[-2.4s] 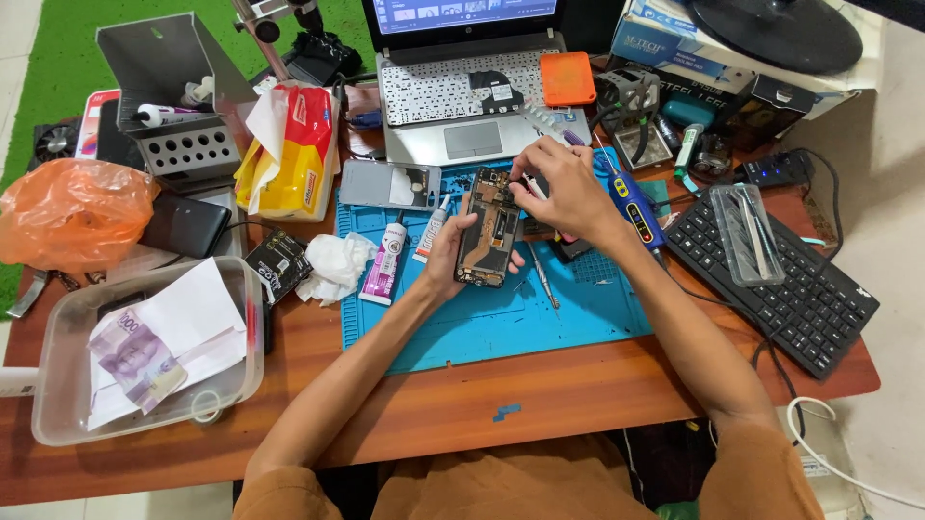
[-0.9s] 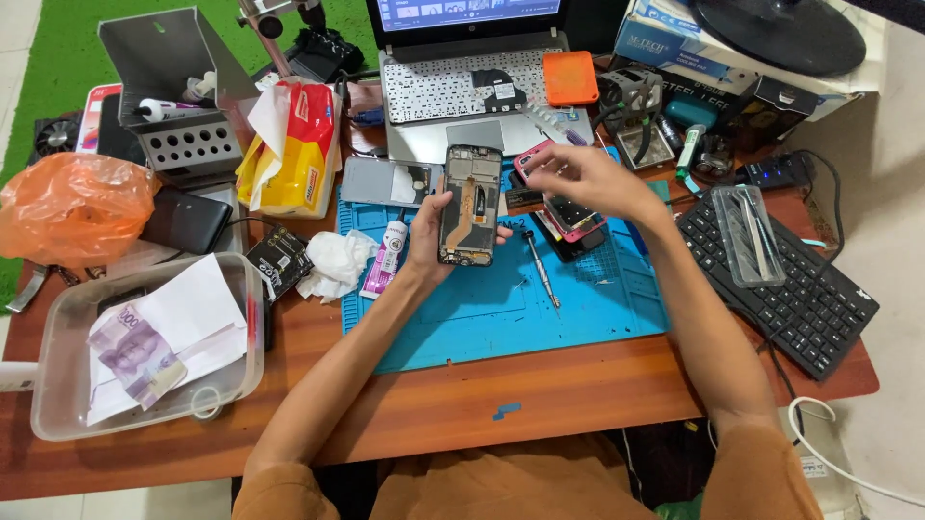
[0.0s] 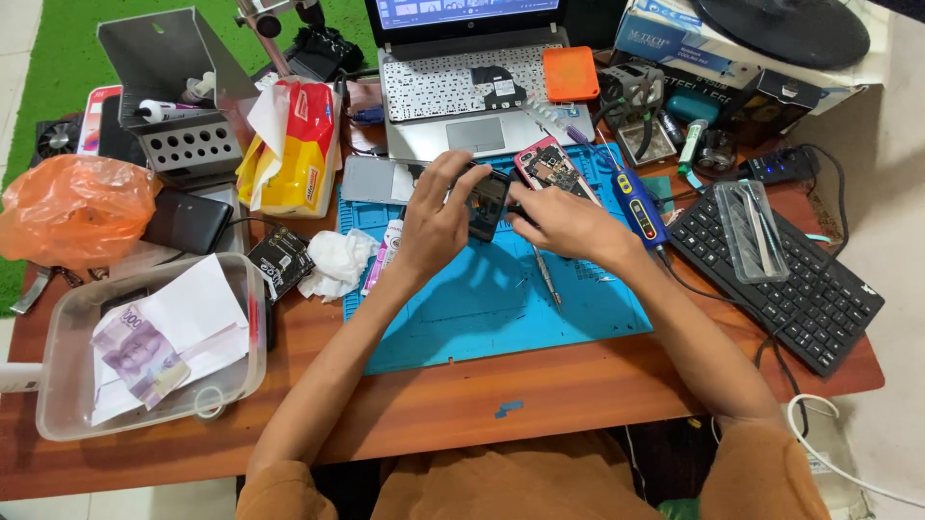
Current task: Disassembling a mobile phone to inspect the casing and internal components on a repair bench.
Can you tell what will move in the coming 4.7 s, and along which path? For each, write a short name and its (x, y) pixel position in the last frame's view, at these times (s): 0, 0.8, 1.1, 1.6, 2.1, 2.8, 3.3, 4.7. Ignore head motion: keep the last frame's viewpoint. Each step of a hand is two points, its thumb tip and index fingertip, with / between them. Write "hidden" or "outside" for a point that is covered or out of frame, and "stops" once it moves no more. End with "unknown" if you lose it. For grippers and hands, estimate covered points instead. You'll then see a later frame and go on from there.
phone mid-frame chassis: (486, 205) (481, 201) (473, 200) (483, 200) (483, 197) (469, 161) (468, 181) (494, 264)
phone display panel with orange flex cable: hidden hidden hidden (494, 188) (490, 177) (553, 119) (589, 105) (589, 110)
flat metal pry blade with dark handle: (515, 211) (510, 229) (533, 237) (521, 271) stops
left hand: (460, 193)/(493, 166) (478, 205)/(485, 176) (499, 205)/(476, 178) (503, 211)/(490, 183) (511, 218)/(497, 190) (477, 190)/(438, 123) (448, 177)/(455, 160) (504, 217)/(514, 175)
right hand: (515, 216)/(511, 214) (517, 233)/(542, 249) (545, 241)/(554, 249) (511, 200)/(510, 186) (508, 192)/(509, 192) (575, 122)/(579, 135) (623, 87)/(618, 93) (613, 91)/(604, 84)

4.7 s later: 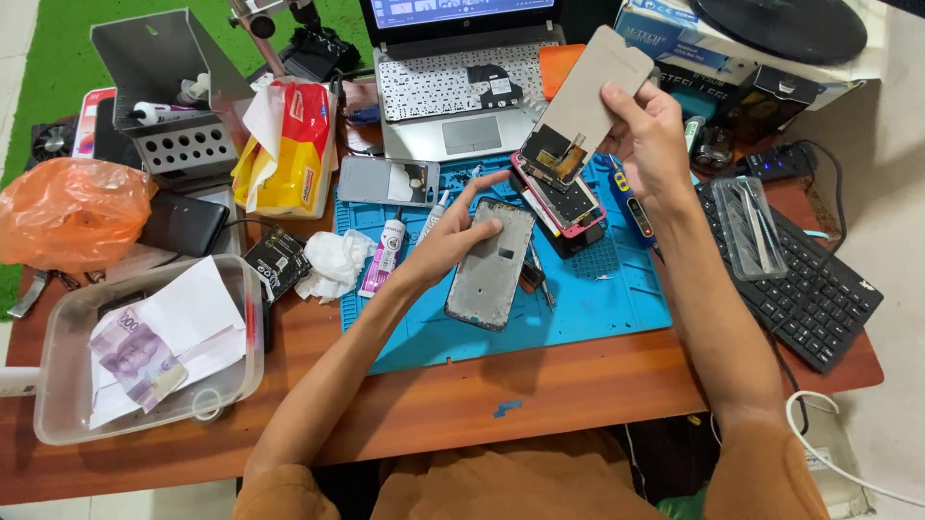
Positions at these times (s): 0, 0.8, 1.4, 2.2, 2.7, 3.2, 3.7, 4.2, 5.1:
phone mid-frame chassis: (490, 263) (473, 248) (459, 253) (469, 279) stops
phone display panel with orange flex cable: (585, 107) (549, 130) (496, 211) (502, 194) (482, 191) (476, 188) (474, 188) (483, 197) (456, 216)
left hand: (500, 216)/(510, 174) (487, 221)/(486, 178) (477, 220)/(472, 167) (477, 221)/(478, 216) (479, 196)/(476, 170) (470, 190)/(471, 170) (466, 188)/(465, 170) (477, 200)/(473, 181) (456, 207)/(451, 189)
right hand: (609, 88)/(600, 81) (558, 119)/(556, 115) (511, 200)/(496, 169) (523, 179)/(514, 162) (493, 177)/(492, 157) (505, 204)/(491, 156) (496, 194)/(487, 170) (495, 183)/(493, 188) (616, 209)/(642, 177)

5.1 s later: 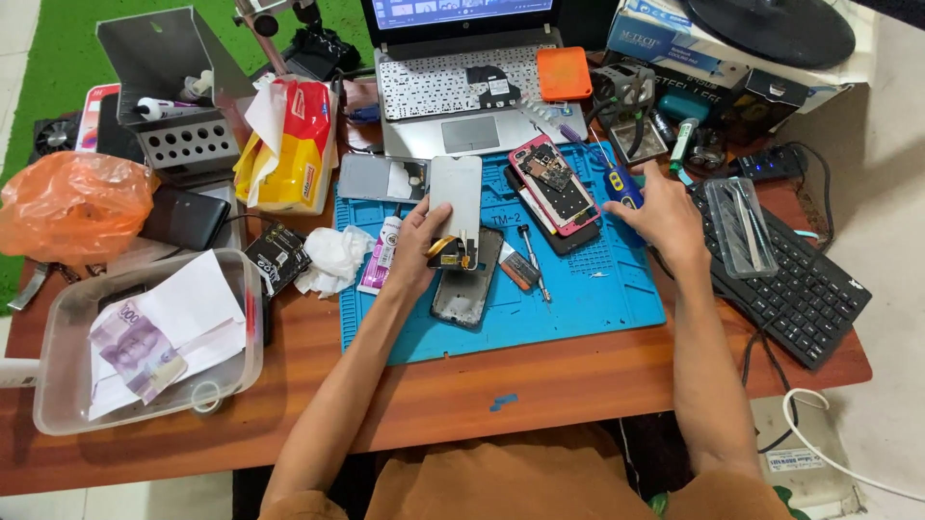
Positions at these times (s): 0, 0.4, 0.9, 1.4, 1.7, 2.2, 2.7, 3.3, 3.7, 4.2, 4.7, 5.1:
phone display panel with orange flex cable: (454, 212) (451, 212) (461, 215) (437, 214) (435, 216) (430, 216) (429, 216) (432, 218) (445, 225) (467, 253) (475, 202) (452, 195)
blue corded rotary tool: (624, 191) (631, 179) (626, 181) (541, 226) (534, 230) (533, 236) (535, 240) (540, 241) (561, 208) (551, 238) (551, 232) (516, 257)
left hand: (453, 204)/(449, 187) (461, 211)/(445, 180) (471, 216)/(457, 182) (447, 212)/(446, 193) (449, 218)/(445, 200) (446, 217)/(440, 200) (446, 216)/(440, 201) (451, 218)/(444, 202) (461, 226)/(458, 205) (480, 262)/(485, 234) (384, 183)/(452, 186) (472, 229)/(438, 185)
right hand: (611, 207)/(636, 177) (623, 200)/(646, 182) (617, 203)/(637, 182) (534, 240)/(536, 225) (528, 245)/(533, 231) (529, 252)/(532, 237) (528, 259)/(530, 241) (531, 260)/(534, 242) (545, 222)/(558, 203) (537, 235)/(525, 224) (542, 214)/(524, 207) (502, 256)/(493, 249)

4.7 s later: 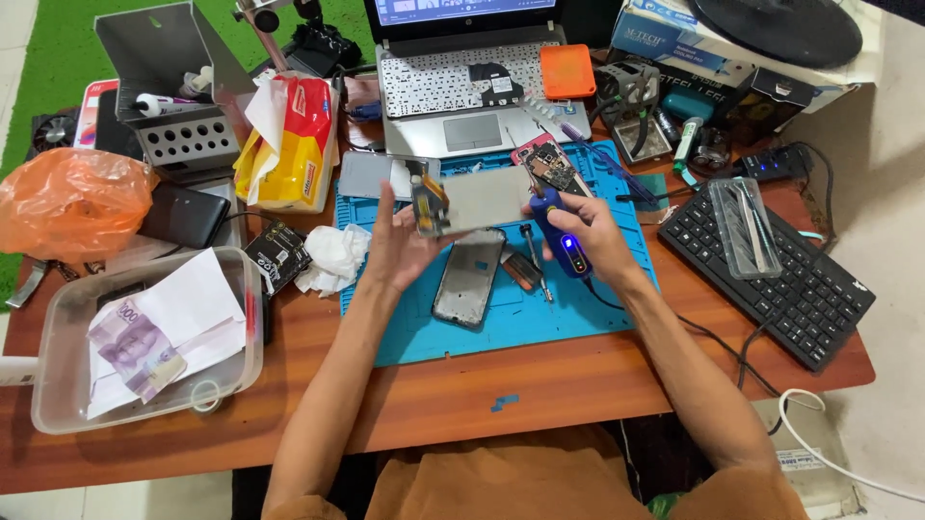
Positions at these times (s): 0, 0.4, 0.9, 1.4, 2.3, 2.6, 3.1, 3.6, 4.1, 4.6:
phone display panel with orange flex cable: (477, 201) (454, 194) (406, 177) (407, 180) (409, 177) (407, 179) (404, 177) (401, 176) (400, 176) (409, 178)
blue corded rotary tool: (558, 234) (523, 261) (538, 234) (535, 238) (534, 238) (534, 239) (530, 244) stops
left hand: (386, 181)/(454, 184) (474, 228)/(439, 183) (433, 201)/(399, 171) (433, 203)/(403, 174) (437, 204)/(403, 173) (434, 202)/(406, 172) (432, 201)/(399, 171) (430, 200)/(396, 172) (428, 198)/(395, 171) (423, 197)/(398, 171)
right hand: (546, 213)/(527, 206) (505, 256)/(496, 248) (517, 241)/(524, 223) (514, 248)/(522, 232) (517, 248)/(519, 230) (517, 250)/(520, 230) (515, 255)/(516, 236) (513, 260)/(516, 241) (508, 262)/(512, 240) (510, 258)/(513, 231)

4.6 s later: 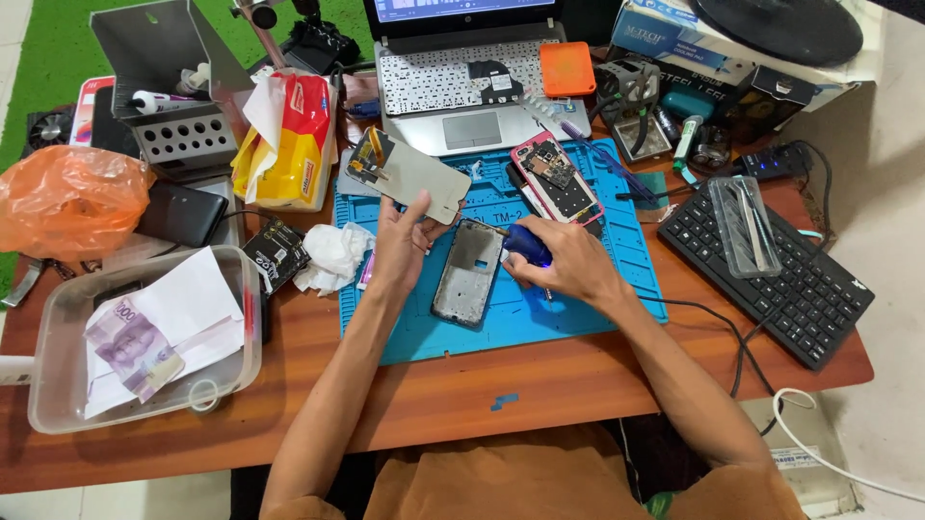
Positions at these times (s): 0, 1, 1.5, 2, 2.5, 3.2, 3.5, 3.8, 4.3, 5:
phone display panel with orange flex cable: (409, 176) (438, 217) (441, 226) (434, 240) (435, 242) (431, 240) stops
blue corded rotary tool: (528, 246) (544, 227) (550, 226) (547, 231) (547, 232) (544, 239) (540, 242) (539, 245) (523, 261) (540, 240)
left hand: (423, 196)/(399, 169) (447, 203)/(443, 187) (451, 207)/(446, 192) (446, 211)/(444, 199) (449, 213)/(446, 201) (447, 213)/(442, 202) (448, 210)/(442, 203) (447, 211)/(443, 205) (436, 205)/(437, 205) (445, 206)/(443, 204)
right hand: (511, 257)/(514, 230) (525, 237)/(533, 211) (533, 232)/(537, 206) (533, 241)/(535, 209) (531, 246)/(534, 214) (528, 254)/(529, 222) (526, 257)/(525, 227) (524, 259)/(522, 230) (510, 278)/(508, 248) (526, 252)/(527, 222)

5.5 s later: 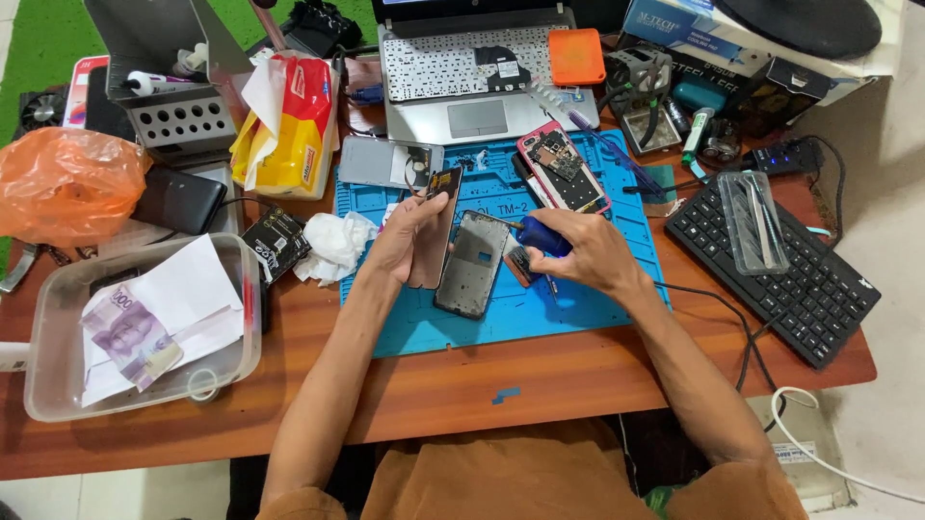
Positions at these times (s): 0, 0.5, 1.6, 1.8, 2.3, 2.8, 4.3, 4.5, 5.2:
phone display panel with orange flex cable: (432, 227) (430, 226) (425, 222) (423, 219) (421, 216) (418, 212) (410, 195) (401, 178) (412, 184)
blue corded rotary tool: (545, 237) (539, 243) (532, 256) (530, 259) (526, 267) (530, 264) (537, 244) (541, 232) (529, 238)
left hand: (446, 196)/(442, 196) (444, 195)/(438, 196) (438, 190)/(436, 199) (435, 188)/(433, 196) (429, 185)/(429, 199) (422, 179)/(423, 187) (400, 174)/(380, 167) (417, 192)/(378, 152) (426, 195)/(393, 155)
right hand: (530, 248)/(528, 218) (522, 259)/(521, 227) (514, 274)/(512, 241) (513, 275)/(510, 243) (513, 281)/(507, 251) (517, 278)/(509, 249) (518, 256)/(517, 225) (522, 245)/(525, 208) (513, 247)/(520, 219)

